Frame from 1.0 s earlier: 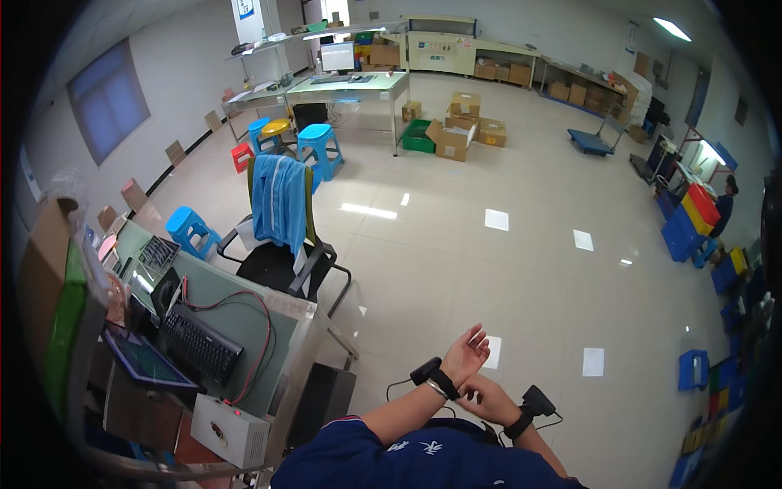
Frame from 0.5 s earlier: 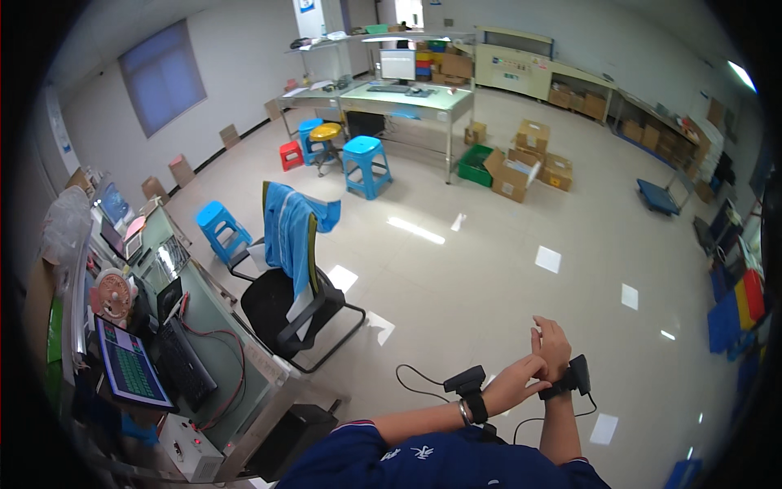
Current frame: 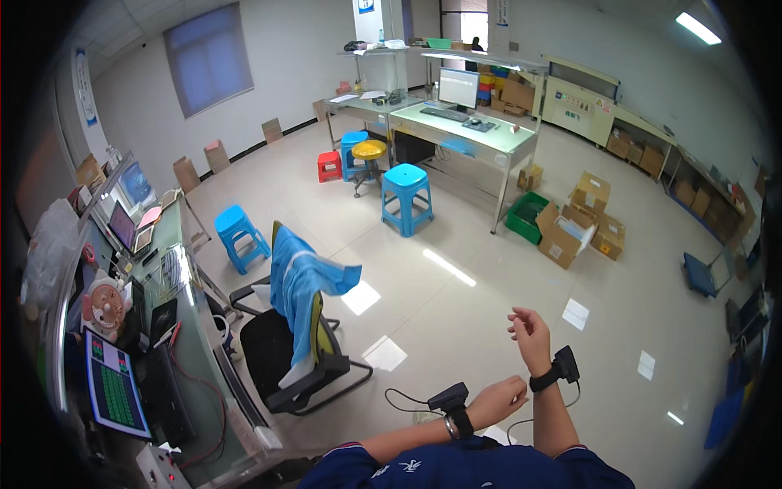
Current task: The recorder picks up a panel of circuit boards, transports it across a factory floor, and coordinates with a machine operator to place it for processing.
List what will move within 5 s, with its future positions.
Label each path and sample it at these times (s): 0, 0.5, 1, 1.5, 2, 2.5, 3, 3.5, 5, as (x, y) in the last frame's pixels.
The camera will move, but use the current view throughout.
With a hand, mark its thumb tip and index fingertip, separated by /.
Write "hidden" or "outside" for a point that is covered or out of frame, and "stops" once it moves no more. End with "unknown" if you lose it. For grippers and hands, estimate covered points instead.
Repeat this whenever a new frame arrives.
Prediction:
left hand: (527, 398)/(519, 394) (476, 246)/(470, 242) (410, 171)/(407, 171) (362, 150)/(362, 149) (295, 198)/(296, 202) (276, 177)/(277, 179) (270, 166)/(271, 168) (276, 146)/(276, 147) (318, 112)/(319, 113)
right hand: (517, 320)/(517, 307) (453, 207)/(449, 200) (385, 150)/(381, 147) (353, 134)/(350, 135) (369, 172)/(369, 174) (341, 155)/(342, 156) (337, 152)/(341, 152) (340, 139)/(344, 138) (369, 105)/(371, 108)

